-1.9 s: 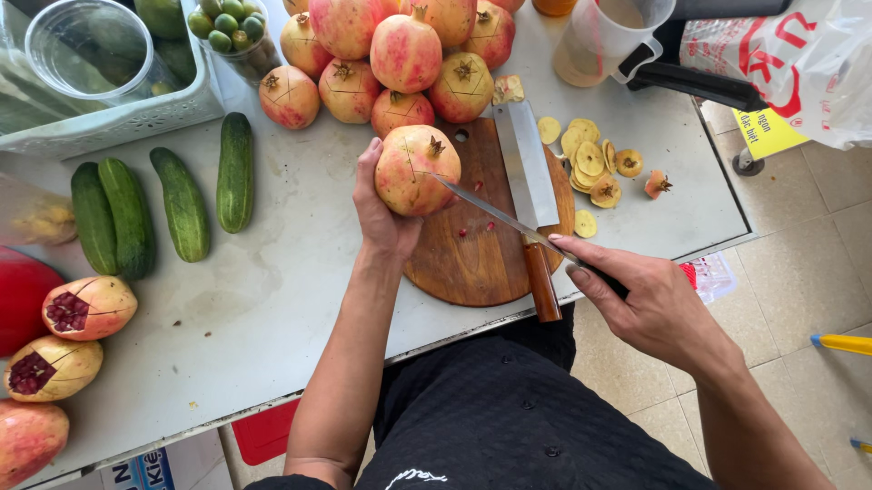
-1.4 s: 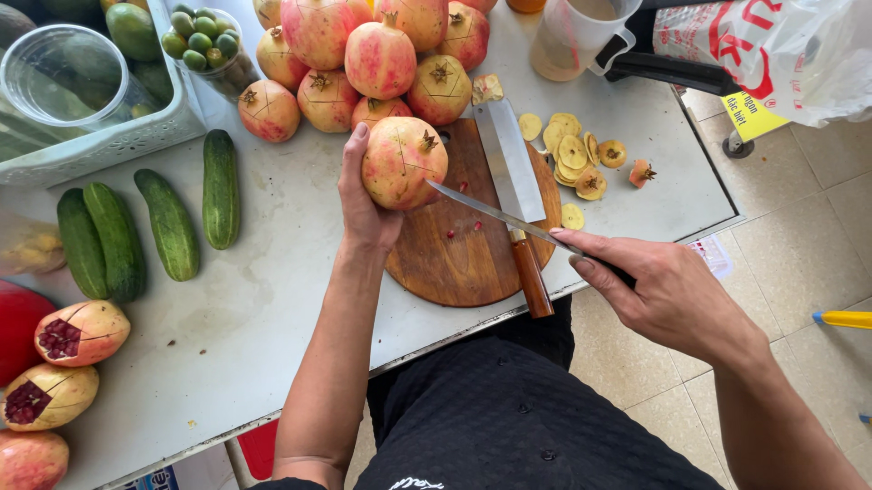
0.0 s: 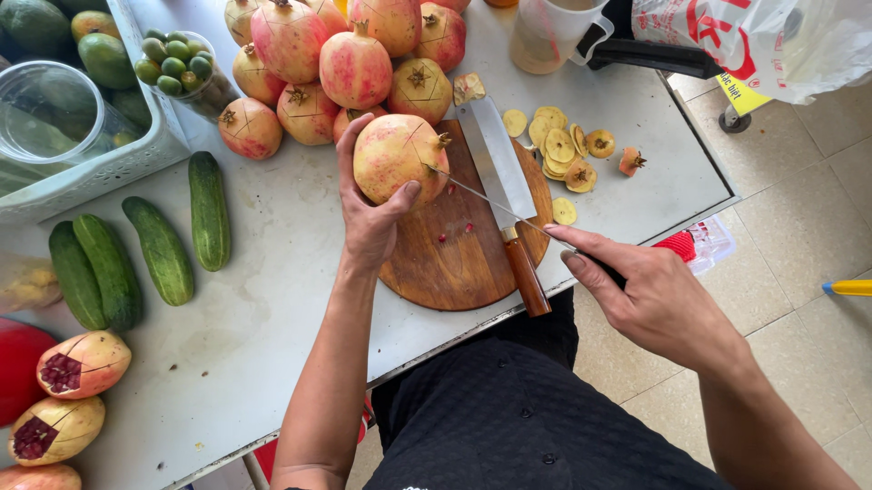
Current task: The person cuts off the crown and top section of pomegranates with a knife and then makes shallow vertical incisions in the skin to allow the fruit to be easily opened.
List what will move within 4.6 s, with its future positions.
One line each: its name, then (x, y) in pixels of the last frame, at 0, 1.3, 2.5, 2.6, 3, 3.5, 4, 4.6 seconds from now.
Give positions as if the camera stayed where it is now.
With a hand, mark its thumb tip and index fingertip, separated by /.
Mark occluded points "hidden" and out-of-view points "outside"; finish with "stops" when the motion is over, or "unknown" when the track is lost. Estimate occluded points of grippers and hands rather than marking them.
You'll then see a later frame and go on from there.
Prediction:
yellow-pink pomegranate: (399, 161) (400, 165) (433, 170) (433, 170) (463, 193) (434, 213) (418, 225) (393, 238)
narrow black-handled knife: (525, 222) (531, 206) (539, 218) (546, 220) (506, 110) (495, 87) (457, 109) (423, 141)
pomegranate crown cap: hidden hidden (452, 136) (452, 136) (487, 162) (472, 168) (457, 188) (433, 203)
left hand: (418, 186)/(369, 116) (402, 172)/(357, 133) (448, 183)/(392, 143) (441, 182)/(391, 139) (449, 199)/(440, 151) (408, 210)/(423, 170) (410, 222)/(408, 182) (383, 233)/(386, 195)
right hand: (567, 265)/(551, 227) (579, 245)/(566, 213) (571, 266)/(560, 229) (584, 265)/(572, 231) (507, 197)/(516, 149) (493, 168)/(485, 159) (470, 179)/(465, 175) (446, 204)/(438, 200)

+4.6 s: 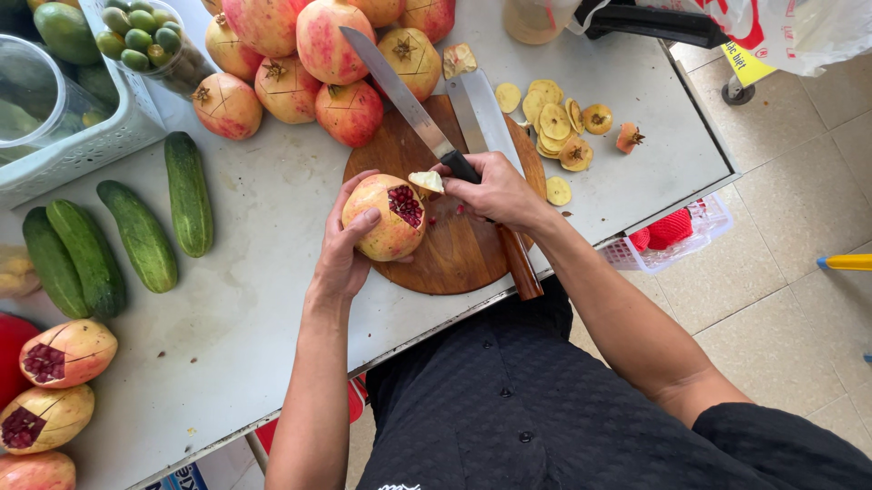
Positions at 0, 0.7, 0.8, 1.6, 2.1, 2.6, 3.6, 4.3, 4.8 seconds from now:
yellow-pink pomegranate: (384, 218) (361, 209) (360, 206) (403, 175) (449, 167) (435, 133) (370, 94) (421, 120) (418, 121)
narrow black-handled knife: (416, 114) (418, 87) (407, 82) (572, 85) (502, 96) (469, 151) (501, 217) (470, 148) (454, 147)
pomegranate crown cap: (426, 181) (422, 141) (414, 138) (557, 119) (549, 117) stops
left hand: (374, 213)/(376, 172) (329, 203)/(349, 165) (326, 209)/(348, 164) (412, 208)/(398, 147) (470, 221)/(427, 116) (460, 192)/(408, 76) (383, 140)/(319, 55) (444, 164)/(383, 70) (451, 169)/(384, 82)
right hand: (440, 182)/(432, 178) (424, 167)/(442, 138) (408, 163)/(435, 120) (555, 150)/(569, 135) (494, 174)/(490, 153) (502, 224)/(503, 190) (530, 262)/(526, 228) (495, 222)/(496, 180) (484, 216)/(487, 174)

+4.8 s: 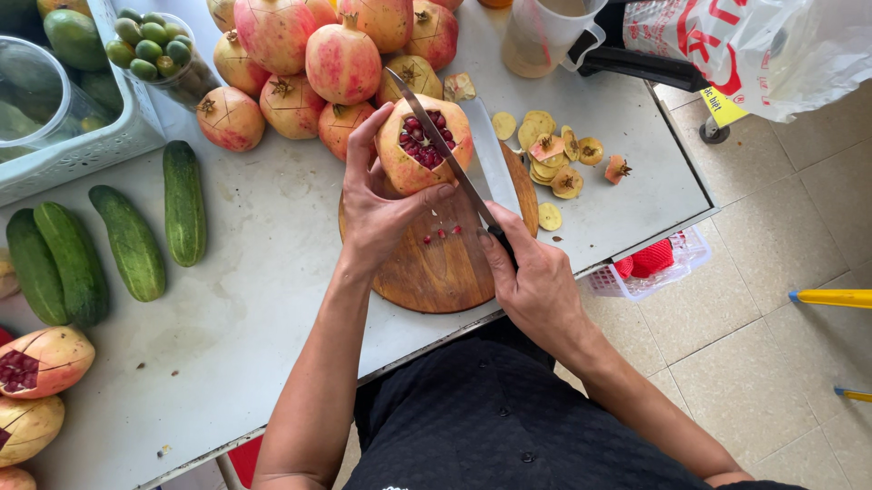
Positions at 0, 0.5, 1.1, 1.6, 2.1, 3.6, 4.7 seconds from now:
yellow-pink pomegranate: (424, 144) (391, 125) (415, 149) (430, 153) (440, 164) (417, 145) (403, 139)
narrow black-handled knife: (456, 170) (467, 208) (481, 173) (465, 174) (461, 169) (456, 174) (459, 192)
left hand: (454, 192)/(392, 106) (408, 159)/(347, 89) (453, 194)/(394, 99) (452, 197)/(408, 103) (459, 202)/(420, 117) (455, 196)/(397, 96) (450, 177)/(376, 96)
right hand: (483, 238)/(487, 198) (497, 271)/(499, 235) (505, 244)/(506, 206) (492, 243)/(493, 203) (487, 236)/(489, 195) (484, 242)/(483, 204) (485, 254)/(486, 214)

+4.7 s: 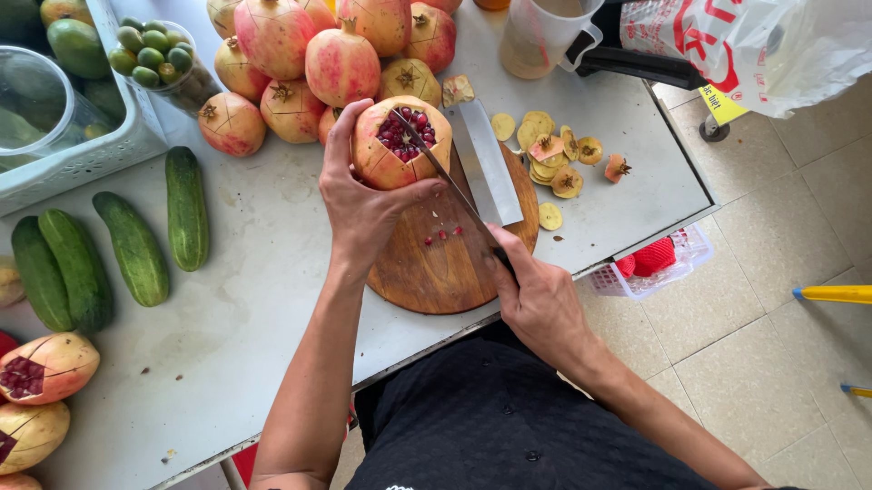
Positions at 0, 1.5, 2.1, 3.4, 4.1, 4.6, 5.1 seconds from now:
yellow-pink pomegranate: (402, 143) (425, 150) (427, 156) (421, 150) (371, 114) (408, 143) (415, 150)
narrow black-handled knife: (458, 195) (465, 184) (459, 180) (461, 182) (486, 226) (459, 179) (457, 185)
left hand: (448, 180)/(374, 100) (447, 209)/(396, 92) (439, 207)/(399, 104) (447, 198)/(403, 101) (367, 142)/(327, 88) (445, 191)/(383, 94) (450, 191)/(392, 104)
right hand: (484, 257)/(485, 216) (497, 256)/(499, 216) (492, 249)/(495, 208) (486, 247)/(489, 207) (515, 279)/(514, 244) (488, 250)/(489, 209) (484, 252)/(485, 213)

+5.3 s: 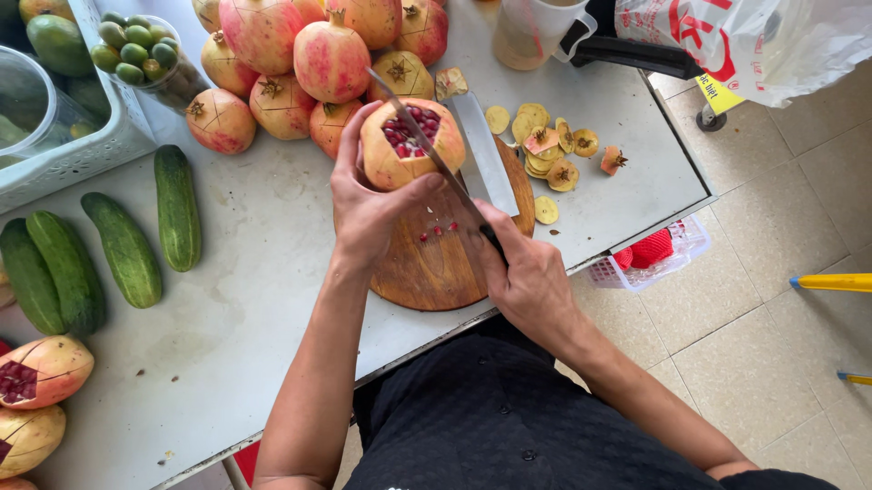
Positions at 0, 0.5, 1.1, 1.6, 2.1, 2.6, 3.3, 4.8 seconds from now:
yellow-pink pomegranate: (411, 146) (362, 114) (395, 129) (383, 136) (396, 143) (406, 139) (410, 142) (324, 206)
narrow black-handled knife: (443, 167) (494, 208) (485, 185) (483, 189) (484, 181) (462, 177) (462, 179) (536, 187)
left hand: (440, 182)/(383, 103) (332, 124)/(329, 85) (402, 179)/(354, 86) (426, 191)/(346, 92) (445, 205)/(360, 87) (444, 190)/(371, 105) (447, 189)/(381, 107) (367, 219)/(287, 164)
right hand: (476, 239)/(478, 199) (514, 266)/(513, 230) (503, 249)/(503, 215) (502, 249)/(501, 216) (502, 243)/(501, 211) (489, 251)/(490, 208) (487, 247)/(489, 206) (533, 242)/(534, 222)

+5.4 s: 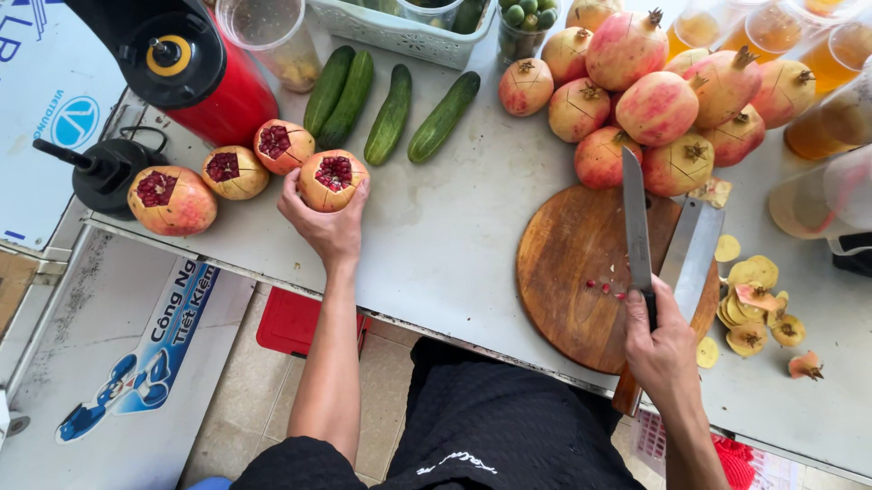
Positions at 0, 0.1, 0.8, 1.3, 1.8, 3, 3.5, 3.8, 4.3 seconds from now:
yellow-pink pomegranate: (332, 180) (337, 178) (396, 175) stops
narrow black-handled knife: (638, 241) (634, 237) (724, 253) (718, 274) (696, 278) (795, 321) (802, 317) (780, 321) outside
pink-red pomegranate: (657, 108) (657, 108) (678, 94) (627, 127) (613, 147) (671, 181) (681, 189) (695, 205) (718, 275)
left hand: (364, 182)/(297, 171) (365, 178)/(301, 171) (692, 148)/(681, 58) (640, 133)/(639, 84) (615, 113)/(632, 109) (689, 151)/(683, 142) (711, 165)/(706, 145) (706, 183)/(703, 164) (745, 235)/(756, 246)
right hand: (632, 294)/(633, 277) (627, 292)/(630, 274) (706, 305)/(722, 284) (717, 339)/(724, 301) (700, 338)/(712, 296) (794, 378)/(801, 336) (819, 385)/(822, 345) (779, 394)/(786, 359) (806, 309)/(857, 286)

